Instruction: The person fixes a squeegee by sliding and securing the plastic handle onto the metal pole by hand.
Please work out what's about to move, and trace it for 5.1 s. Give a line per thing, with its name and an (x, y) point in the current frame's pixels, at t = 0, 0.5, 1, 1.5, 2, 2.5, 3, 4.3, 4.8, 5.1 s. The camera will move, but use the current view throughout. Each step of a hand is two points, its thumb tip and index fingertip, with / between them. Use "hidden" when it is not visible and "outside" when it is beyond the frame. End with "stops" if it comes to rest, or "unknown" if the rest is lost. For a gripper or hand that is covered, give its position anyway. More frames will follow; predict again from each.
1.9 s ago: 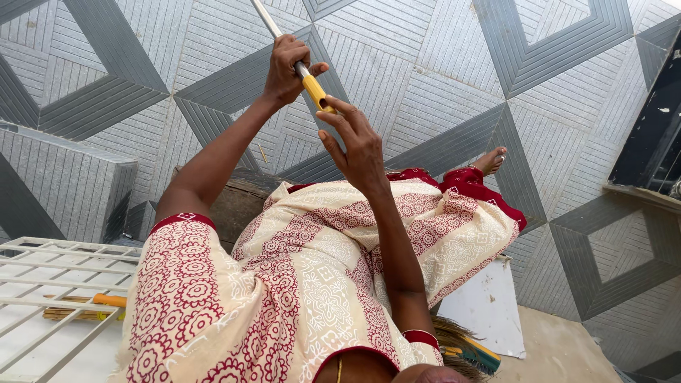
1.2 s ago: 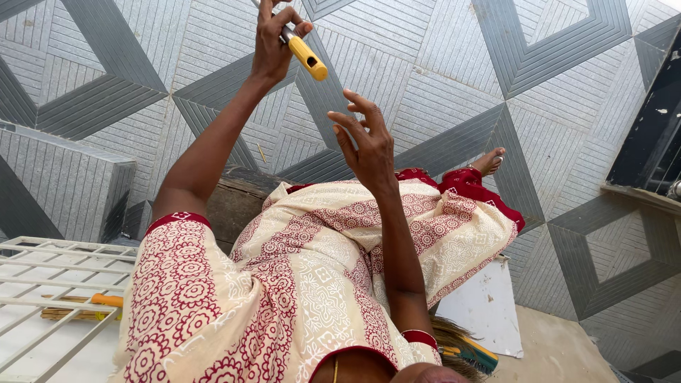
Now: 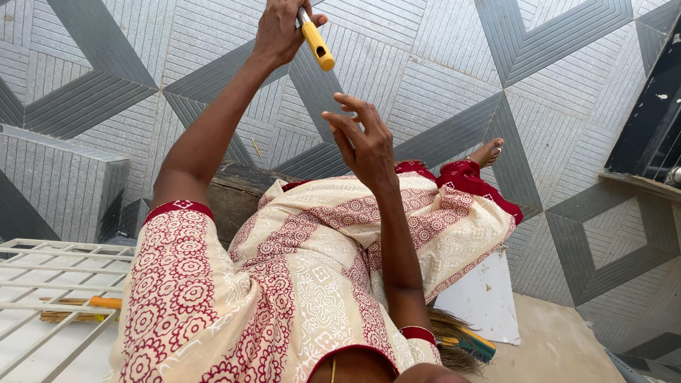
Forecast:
metal-pole squeegee with yellow handle and green head: (302, 17) (292, 42) (273, 30) (256, 26) (241, 34) (252, 47) (245, 47) (291, 65) (295, 64) (309, 64)
left hand: (328, 24)/(301, 21) (316, 64)/(294, 45) (299, 39)/(269, 29) (285, 29)/(257, 23) (271, 38)/(244, 26) (282, 65)/(263, 50) (287, 70)/(259, 60) (354, 115)/(331, 97) (313, 60)/(297, 42) (322, 53)/(317, 45)
right hand: (330, 125)/(326, 116) (332, 124)/(332, 103) (336, 126)/(332, 113) (337, 127)/(332, 115) (337, 127)/(333, 117) (380, 316)/(398, 288) (414, 354)/(407, 341) (382, 184)/(414, 130) (375, 153)/(375, 119) (390, 166)/(386, 132)

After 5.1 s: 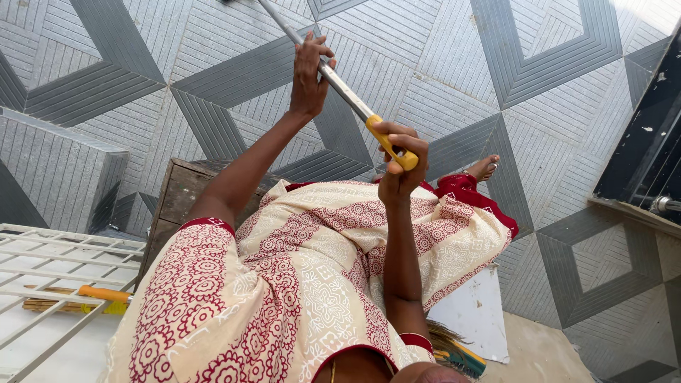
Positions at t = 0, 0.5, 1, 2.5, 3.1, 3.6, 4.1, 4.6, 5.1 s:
metal-pole squeegee with yellow handle and green head: (325, 70) (354, 68) (366, 83) (317, 93) (266, 67) (263, 70) (265, 90) (307, 73) (325, 95)
left hand: (335, 61)/(331, 53) (361, 54)/(353, 55) (380, 78)/(367, 78) (333, 82)/(317, 95) (283, 54)/(270, 60) (281, 60)/(268, 72) (286, 90)/(270, 93) (325, 65)/(313, 68) (337, 85)/(325, 89)
right hand: (398, 170)/(395, 138) (412, 167)/(414, 143) (433, 176)/(414, 174) (394, 171)/(380, 181) (301, 141)/(303, 133) (329, 128)/(331, 124) (352, 121)/(341, 120) (398, 123)/(383, 116) (403, 152)/(395, 141)

